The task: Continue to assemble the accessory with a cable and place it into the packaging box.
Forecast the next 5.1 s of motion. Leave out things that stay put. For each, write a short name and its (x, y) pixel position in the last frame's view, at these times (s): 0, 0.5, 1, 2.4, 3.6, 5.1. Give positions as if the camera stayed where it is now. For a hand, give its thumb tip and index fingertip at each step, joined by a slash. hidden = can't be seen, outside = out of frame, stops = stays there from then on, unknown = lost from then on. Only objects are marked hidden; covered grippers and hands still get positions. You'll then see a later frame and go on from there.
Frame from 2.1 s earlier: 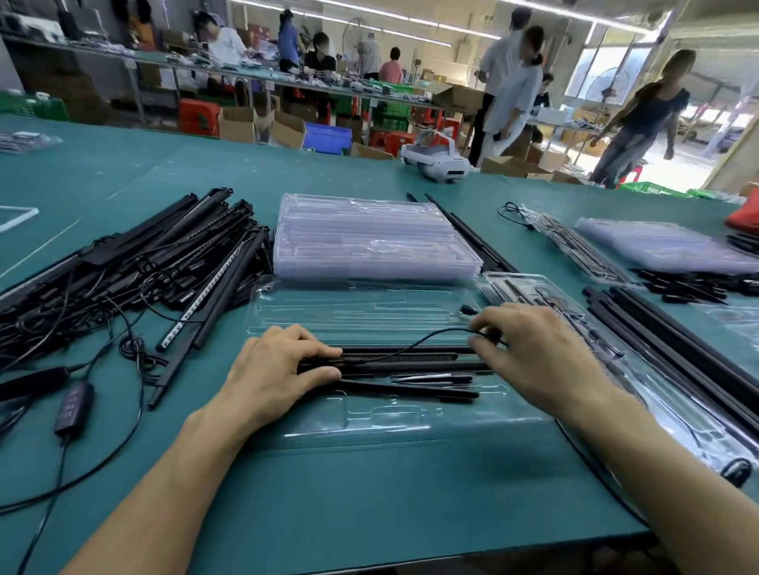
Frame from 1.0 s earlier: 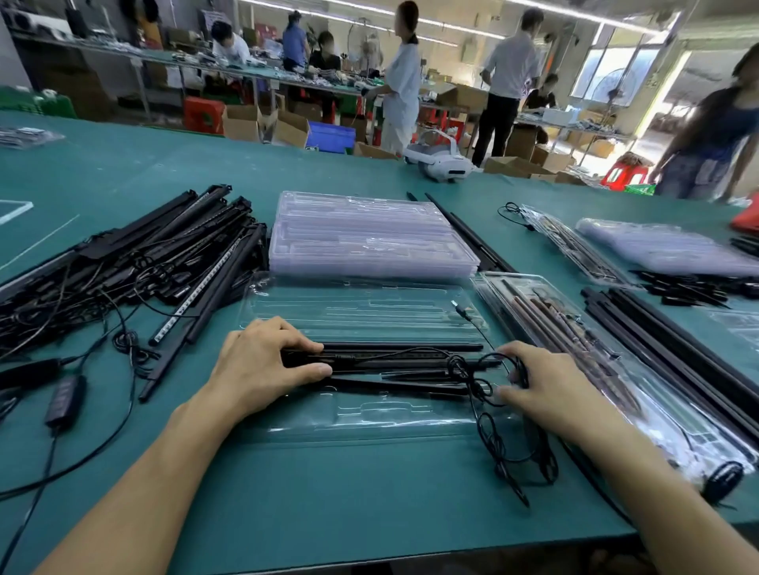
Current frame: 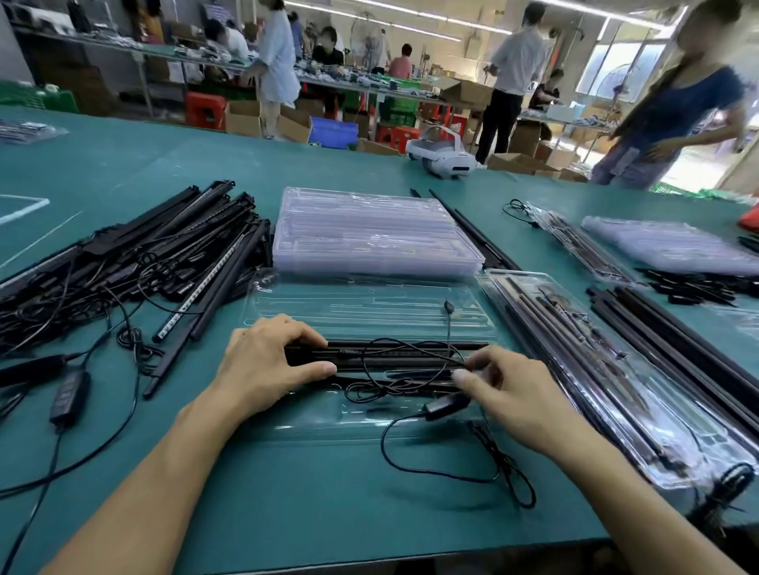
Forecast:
black cable with inline controller: (446, 407) (434, 408) (473, 398) (391, 406) (390, 403) (394, 411)
left hand: (336, 363)/(325, 344) (336, 346)/(336, 336) (439, 388)/(421, 357) (203, 310)/(163, 275) (299, 369)/(269, 387) (366, 405)/(356, 405)
right hand: (452, 376)/(463, 370) (427, 405)/(432, 379) (473, 410)/(477, 399) (425, 413)/(424, 412) (459, 389)/(448, 389) (446, 407)/(443, 410)

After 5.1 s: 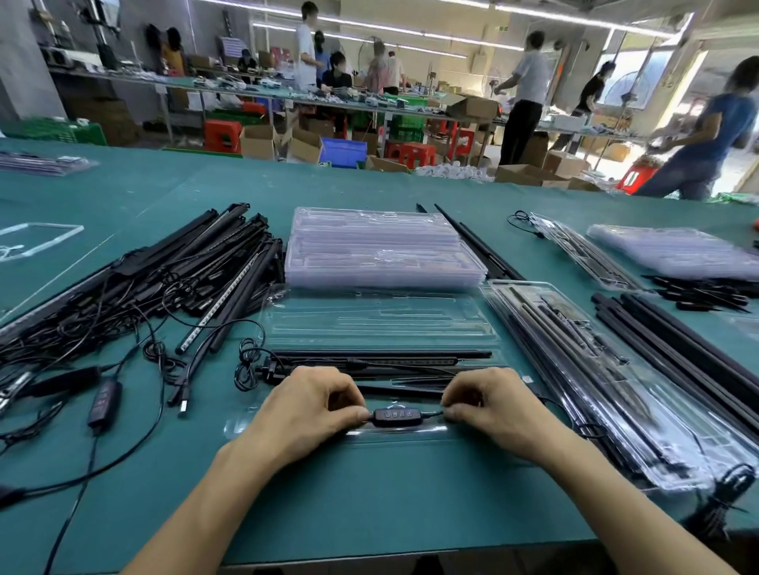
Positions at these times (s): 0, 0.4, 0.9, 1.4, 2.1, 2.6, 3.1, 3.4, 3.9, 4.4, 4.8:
black cable with inline controller: (397, 417) (396, 415) (402, 418) (411, 415) (414, 415) (414, 415) (411, 413) (410, 412) (410, 413) (409, 414) (396, 417)
left hand: (370, 411)/(361, 412) (350, 418)/(337, 403) (431, 373)/(430, 355) (450, 404)/(448, 364) (449, 404)/(445, 361) (443, 380)/(444, 362) (463, 397)/(450, 366) (464, 394)/(450, 364) (461, 394)/(439, 386) (463, 395)/(436, 383) (347, 325)/(341, 334)
right hand: (447, 413)/(444, 415) (473, 400)/(447, 407) (504, 432)/(522, 404) (515, 383)/(528, 360) (488, 378)/(483, 369) (482, 413)/(485, 408) (488, 412)/(481, 362) (490, 401)/(480, 387) (500, 388)/(485, 383) (482, 412)/(485, 410) (490, 402)/(484, 404)

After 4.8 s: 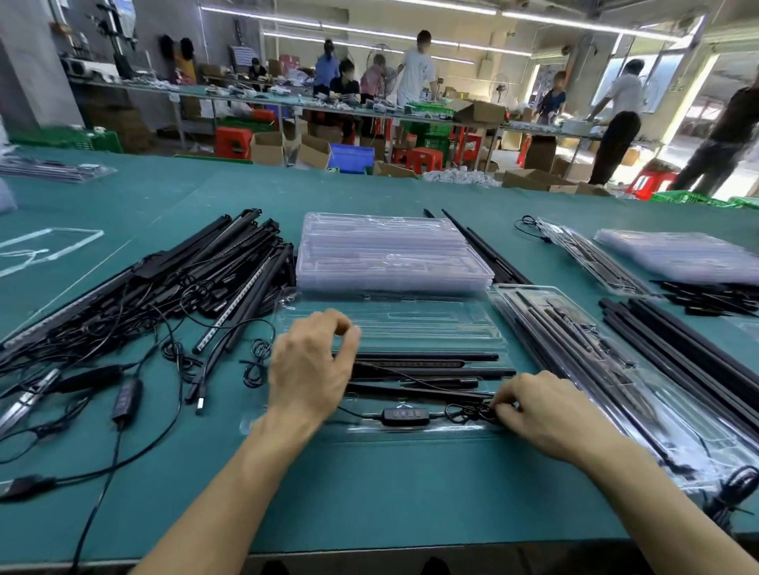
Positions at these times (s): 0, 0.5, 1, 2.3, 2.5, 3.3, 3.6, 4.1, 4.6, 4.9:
black cable with inline controller: (404, 417) (405, 419) (405, 419) (402, 417) (402, 420) (393, 398) stops
left hand: (357, 327)/(351, 336) (274, 368)/(256, 382) (220, 372)/(211, 382) (297, 318)/(268, 308) (299, 324)/(280, 304) (300, 382)/(297, 361) (318, 385)/(309, 371) (323, 395)/(311, 361) (344, 368)/(304, 360) (345, 371)/(311, 358)
right hand: (497, 404)/(490, 406) (472, 418)/(488, 409) (468, 420)/(493, 424) (415, 444)/(399, 407) (419, 441)/(401, 416) (408, 414)/(392, 390) (428, 386)/(421, 373) (392, 383)/(407, 378) (391, 388)/(410, 366) (389, 388)/(408, 364)

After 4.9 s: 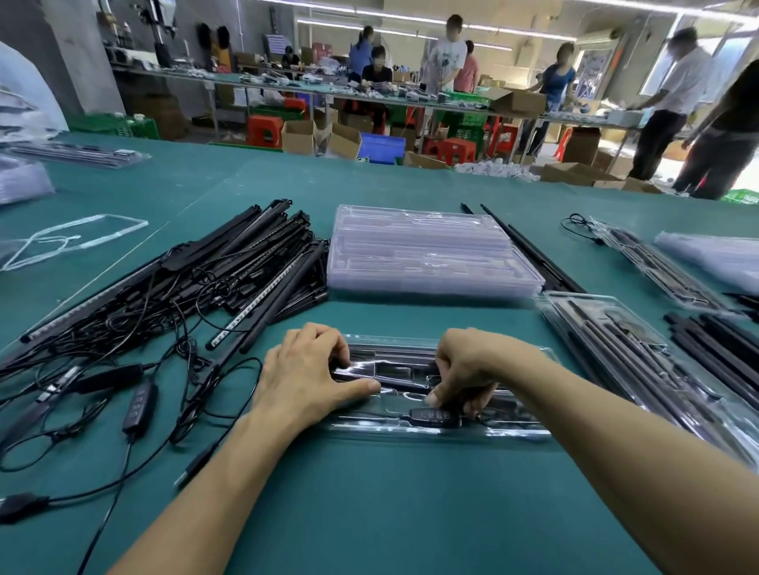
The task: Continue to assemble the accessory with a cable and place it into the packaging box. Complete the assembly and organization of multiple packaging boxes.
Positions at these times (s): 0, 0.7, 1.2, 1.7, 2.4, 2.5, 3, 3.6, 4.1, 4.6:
clear plastic clamshell package with black rods: (417, 387) (417, 379) (417, 381) (406, 383) (399, 378) (401, 374) (437, 263) (492, 313) (523, 336) (544, 330)
black cable with inline controller: (433, 417) (415, 406) (413, 407) (413, 407) (412, 404) (413, 404) (474, 294) (552, 286) (582, 321) (606, 328)
left hand: (380, 384)/(341, 365) (366, 365)/(333, 348) (385, 400)/(349, 343) (380, 384)/(344, 342) (303, 313)/(265, 321) (296, 302)/(278, 337) (269, 249)/(289, 283) (456, 360)/(449, 370) (530, 408)/(523, 414) (428, 367)/(442, 362)
right hand: (427, 405)/(450, 380) (548, 413)/(556, 400) (545, 420)/(558, 398) (533, 374)/(532, 379) (471, 386)/(473, 352) (472, 387)/(478, 352) (418, 393)/(420, 391) (542, 365)/(526, 372) (531, 499)/(497, 396) (581, 399)/(551, 362)

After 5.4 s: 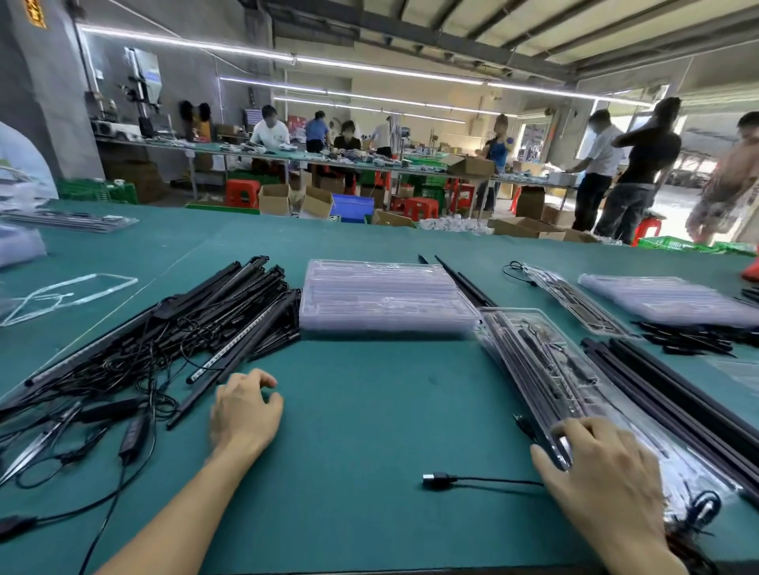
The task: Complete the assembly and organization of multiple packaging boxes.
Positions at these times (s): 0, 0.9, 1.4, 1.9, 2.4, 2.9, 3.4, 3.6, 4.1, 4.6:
clear plastic clamshell package with black rods: (557, 385) (556, 366) stops
clear plastic clamshell tray: (387, 290) (387, 290) (387, 290) (378, 289) (378, 289) (377, 289) (383, 271) (377, 284) (382, 285) (417, 206)
left hand: (271, 392)/(273, 385) (296, 339)/(300, 334) (291, 321)/(290, 307) (310, 318)/(309, 312) (308, 315)/(307, 309) (302, 315)/(307, 313) (304, 313)/(313, 309) (323, 316)/(315, 311) (331, 327)/(315, 318) (323, 318)/(314, 308)
right hand: (537, 465)/(554, 444) (394, 374)/(393, 362) (307, 308)/(308, 308) (304, 309)/(311, 311) (303, 307)/(310, 312) (304, 306)/(313, 306) (340, 238)/(331, 238) (308, 282)/(311, 280) (341, 275)/(348, 280) (356, 208)/(360, 215)

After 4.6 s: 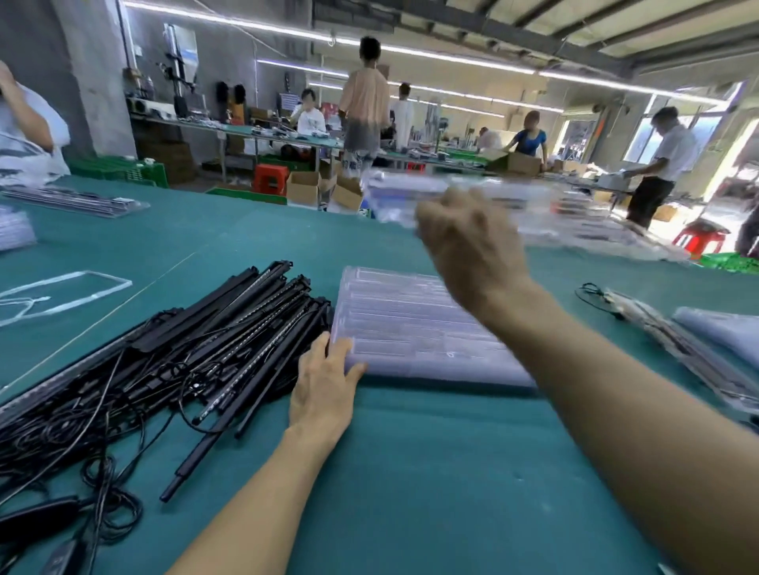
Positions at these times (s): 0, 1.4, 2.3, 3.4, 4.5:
clear plastic clamshell tray: (522, 217) (435, 477) (428, 455) (422, 450) (438, 456)
black rod: hidden (556, 331) (575, 334) (544, 402) (436, 451)
left hand: (360, 360)/(348, 343) (303, 410)/(264, 333) (319, 410)/(288, 334) (298, 424)/(283, 373) (300, 420)/(294, 391)
right hand: (429, 215)/(433, 227) (596, 382)/(588, 378) (613, 352)/(611, 360) outside/(748, 270) (388, 446)/(369, 426)

